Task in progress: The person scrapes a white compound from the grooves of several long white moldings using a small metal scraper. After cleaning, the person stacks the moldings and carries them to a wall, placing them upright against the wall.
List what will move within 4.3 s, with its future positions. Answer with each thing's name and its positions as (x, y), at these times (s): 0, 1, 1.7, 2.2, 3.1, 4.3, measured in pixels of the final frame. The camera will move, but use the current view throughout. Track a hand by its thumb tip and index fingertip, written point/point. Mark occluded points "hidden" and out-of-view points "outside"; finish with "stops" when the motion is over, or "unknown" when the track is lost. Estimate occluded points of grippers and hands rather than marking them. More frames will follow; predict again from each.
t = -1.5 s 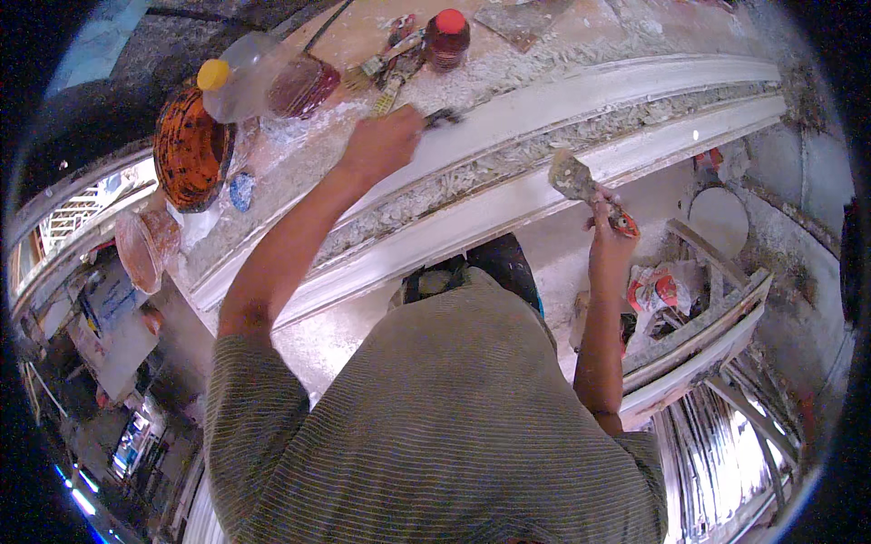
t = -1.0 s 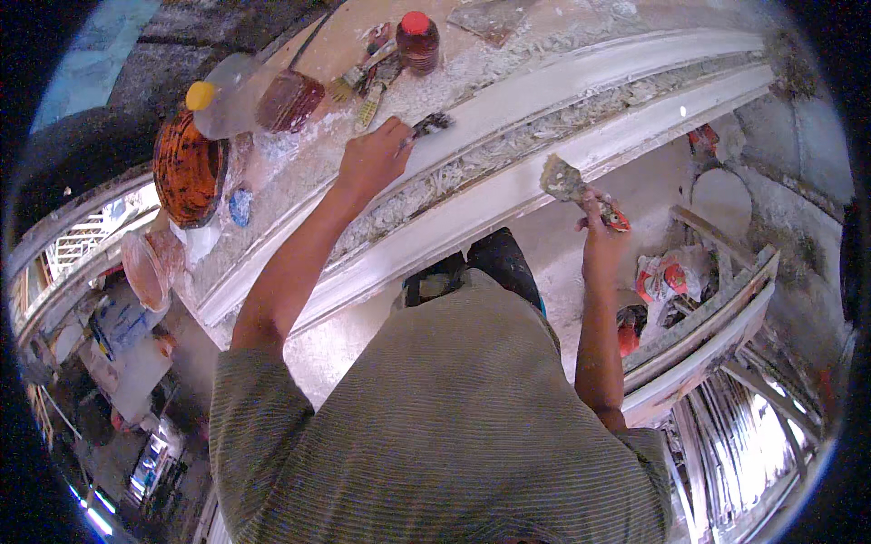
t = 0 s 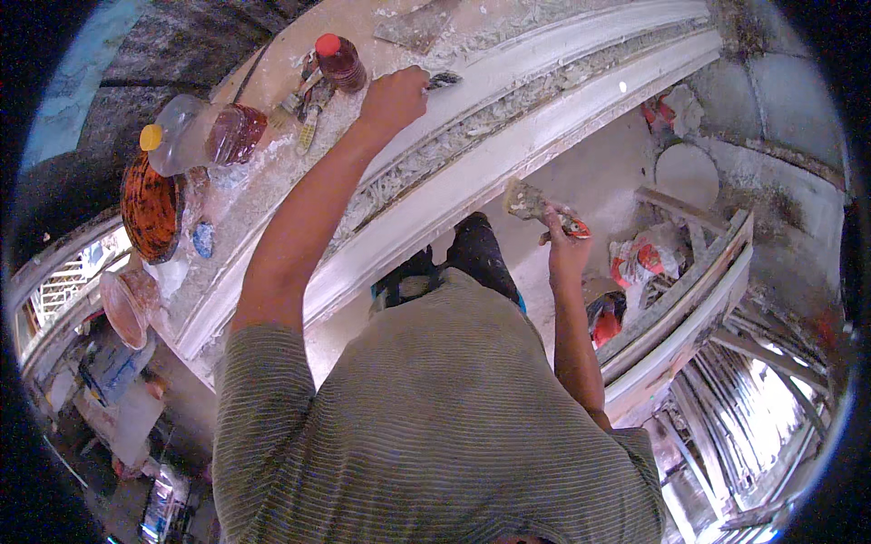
small dark metal scraper: (437, 82) (507, 50) (486, 63) (498, 105) (465, 123) (650, 30)
paintbrush with red-tipped handle: (540, 208) (620, 99) (561, 77) (633, 72) (604, 82) (689, 46)
left hand: (417, 97)/(413, 86) (493, 63)/(488, 55) (482, 74)/(475, 67) (493, 115)/(488, 109) (456, 135)/(449, 126) (644, 34)/(637, 32)
right hand: (549, 211)/(550, 208) (626, 102)/(622, 99) (581, 74)/(583, 71) (642, 74)/(640, 74) (613, 86)/(611, 83) (696, 51)/(695, 53)

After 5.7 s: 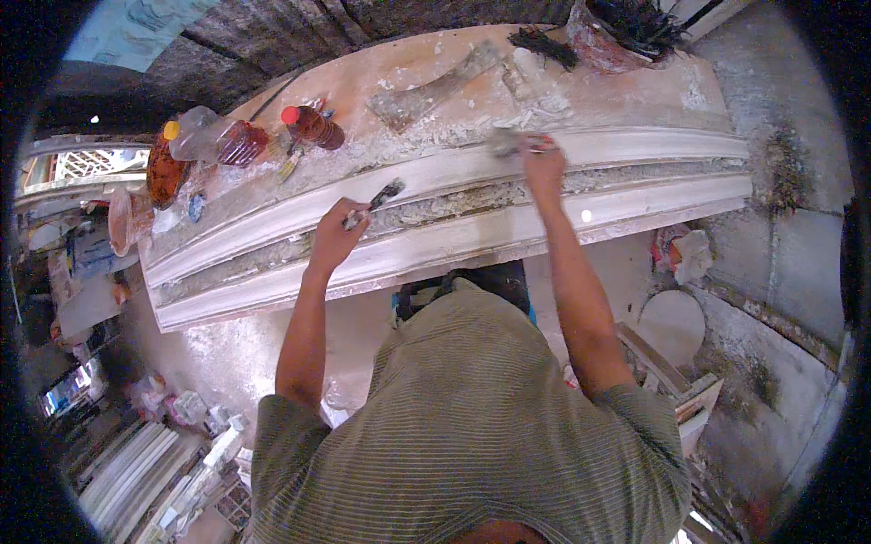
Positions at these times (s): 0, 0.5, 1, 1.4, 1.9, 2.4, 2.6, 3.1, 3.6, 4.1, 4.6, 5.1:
small dark metal scraper: (378, 199) (410, 160) (430, 155) (438, 152) (423, 153) (400, 160) (406, 163) (424, 157) (443, 147) (486, 140) (424, 164) (619, 133)
paintbrush with red-tipped handle: (517, 144) (602, 208) (592, 197) (574, 194) (572, 195) (574, 205) (576, 213) (581, 234) (509, 186) (582, 142) (682, 160) (673, 177)
left hand: (366, 222)/(363, 209) (395, 165)/(396, 159) (418, 162)/(417, 155) (428, 159)/(426, 155) (403, 167)/(397, 169) (388, 173)/(383, 171) (394, 174)/(391, 167) (413, 167)/(411, 158) (435, 157)/(430, 162) (478, 151)/(471, 146) (423, 174)/(423, 164) (612, 136)/(601, 132)
right hand: (513, 144)/(517, 139) (610, 208)/(614, 203) (601, 204)/(604, 198) (583, 202)/(587, 196) (581, 203)/(586, 196) (584, 212)/(586, 205) (586, 221)/(589, 214) (589, 241)/(592, 234) (522, 194)/(527, 185) (590, 147)/(592, 146) (685, 166)/(686, 166) (680, 186)/(680, 190)

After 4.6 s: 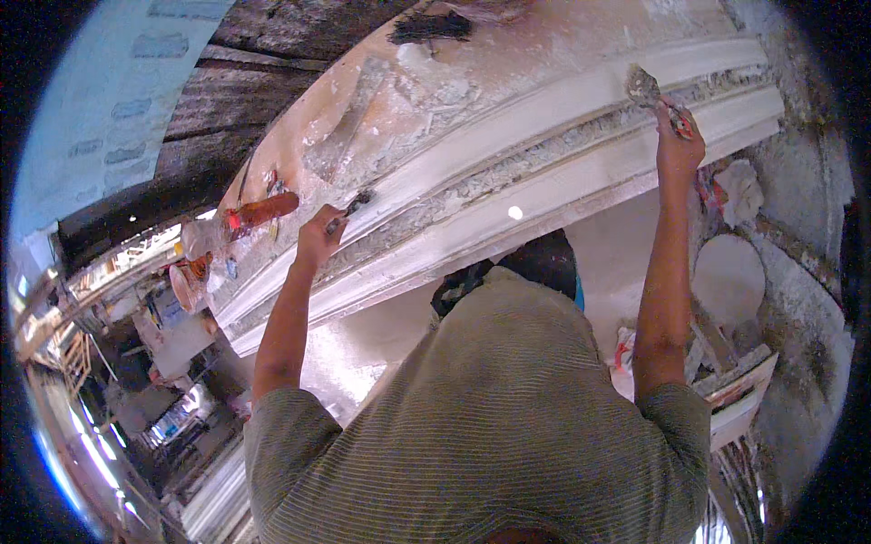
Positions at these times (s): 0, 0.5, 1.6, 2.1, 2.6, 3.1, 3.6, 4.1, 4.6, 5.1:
small dark metal scraper: (351, 207) (565, 85) (405, 165) (600, 64) (413, 153) (562, 78) (643, 53) (698, 44) (744, 34) (542, 101)
paintbrush with red-tipped handle: (655, 99) (653, 123) (582, 89) (669, 59) (706, 59) (637, 78) (703, 54) (752, 57) (794, 98) (763, 83)
left hand: (352, 216)/(351, 207) (554, 94)/(543, 92) (395, 185)/(396, 185) (593, 76)/(584, 77) (417, 162)/(414, 157) (557, 94)/(548, 88) (633, 64)/(624, 59) (701, 50)/(691, 43) (743, 50)/(737, 40) (538, 114)/(534, 103)
right hand: (659, 108)/(666, 105) (664, 135)/(670, 139) (577, 82)/(590, 88) (680, 63)/(687, 63) (709, 67)/(712, 60) (653, 78)/(654, 72) (708, 51)/(711, 46) (760, 54)/(763, 56) (801, 105)/(803, 105) (774, 93)/(775, 88)

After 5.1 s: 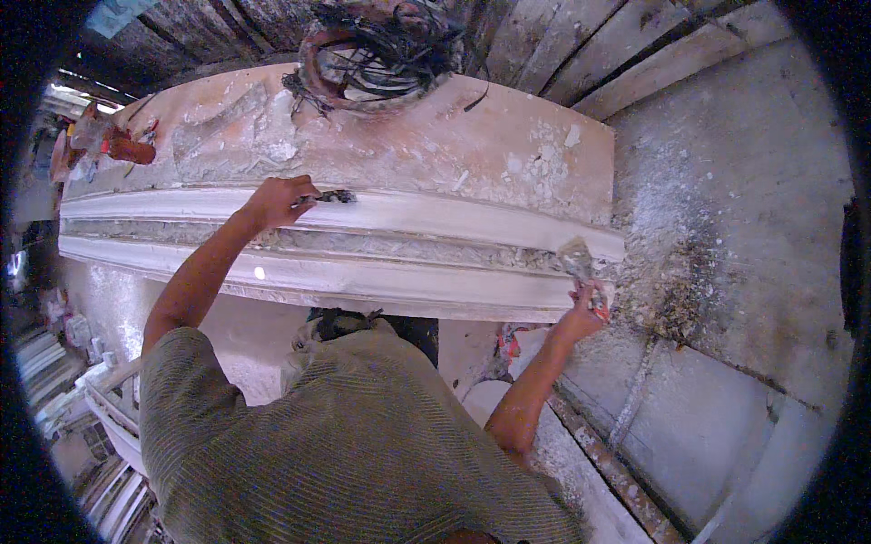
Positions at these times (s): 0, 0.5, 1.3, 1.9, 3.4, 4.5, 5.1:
small dark metal scraper: (329, 197) (423, 199) (485, 209) (635, 231) (270, 258) (248, 301) (144, 339)
paintbrush with red-tipped handle: (582, 272) (472, 236) (570, 245) (552, 253) (555, 250) (243, 285) (121, 335)
left hand: (318, 206)/(323, 196) (404, 203)/(407, 197) (468, 211)/(468, 205) (612, 230)/(615, 220) (276, 270)/(271, 260) (271, 308)/(256, 298) (161, 334)/(156, 326)
right hand: (589, 285)/(596, 281) (488, 250)/(494, 243) (571, 255)/(575, 252) (549, 262)/(555, 257) (545, 252)/(557, 242) (283, 257)/(283, 253) (157, 325)/(145, 320)

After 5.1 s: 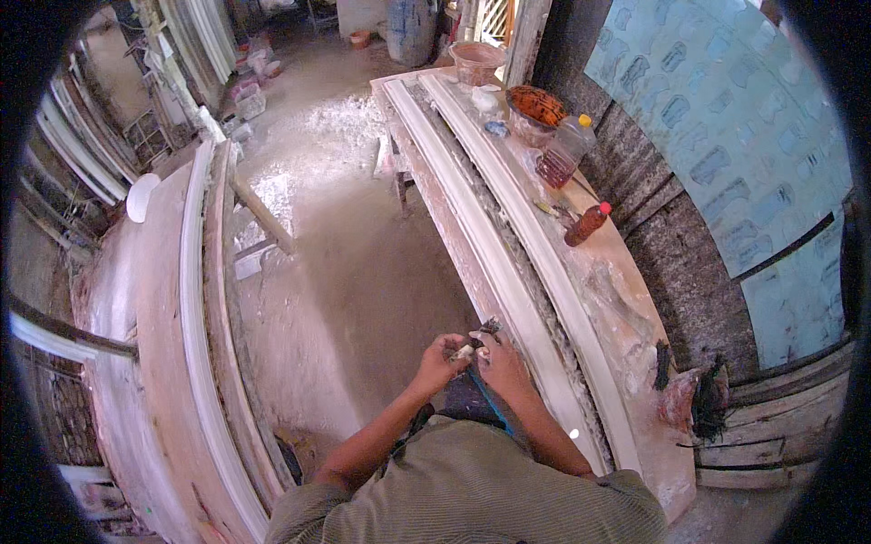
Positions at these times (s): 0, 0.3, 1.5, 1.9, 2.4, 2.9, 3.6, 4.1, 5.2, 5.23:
small dark metal scraper: (470, 347) (434, 268) (400, 100) (469, 118) (515, 154) stops
paintbrush with red-tipped handle: (489, 330) (490, 232) (464, 108) (518, 169) (531, 217) (528, 173) (520, 172) stops
long white plaster molding: (561, 296) (561, 296) (561, 296) (561, 296) (561, 296) (561, 296) (537, 259) (550, 260) (549, 322) (550, 324)
left hand: (469, 358)/(463, 341) (426, 292)/(425, 282) (389, 109)/(397, 109) (451, 124)/(461, 122) (500, 157)/(510, 149) (424, 94)/(425, 82) (425, 87)/(427, 92) (423, 71)/(428, 79) (463, 140)/(463, 148) (464, 140)/(464, 148)
right hand: (485, 356)/(480, 335) (486, 247)/(490, 240) (476, 118)/(476, 122) (528, 182)/(525, 184) (532, 227)/(539, 237) (530, 187)/(530, 195) (454, 153)/(469, 159) (489, 173)/(490, 185) (573, 358)/(572, 360) (576, 363)/(574, 366)

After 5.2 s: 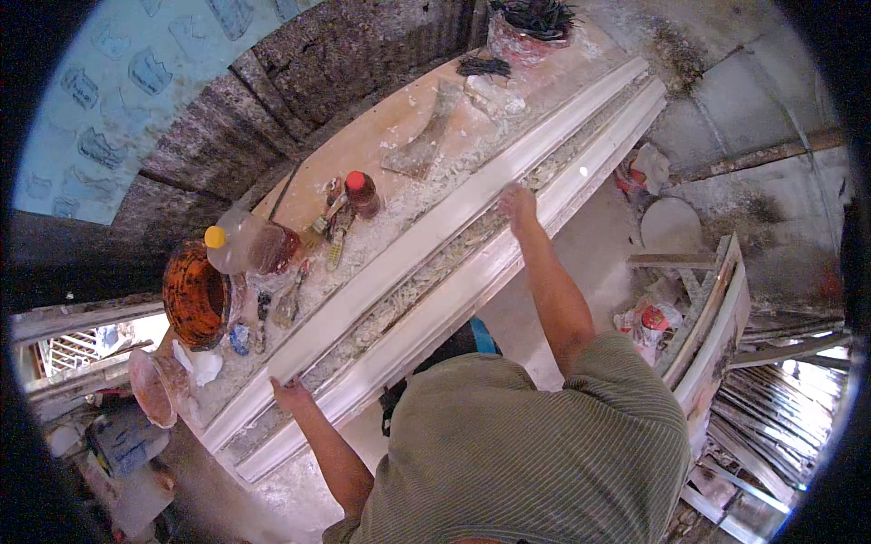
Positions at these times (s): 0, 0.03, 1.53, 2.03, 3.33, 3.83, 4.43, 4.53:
long white plaster molding: (456, 212) (457, 210) (414, 233) (423, 222) (413, 207) (434, 196) stops
left hand: (268, 376)/(274, 369) (267, 375)/(273, 369) (271, 365)/(264, 377) (277, 375)/(266, 386) (254, 443)/(253, 454) (251, 465)/(244, 464) (244, 466)/(244, 466) (244, 472)/(245, 471)
right hand: (505, 184)/(500, 182) (508, 179)/(504, 178) (521, 130)/(529, 137) (532, 141)/(539, 144) (438, 228)/(449, 202) (418, 297)/(432, 276) (423, 316)/(443, 297) (416, 323)/(436, 303)

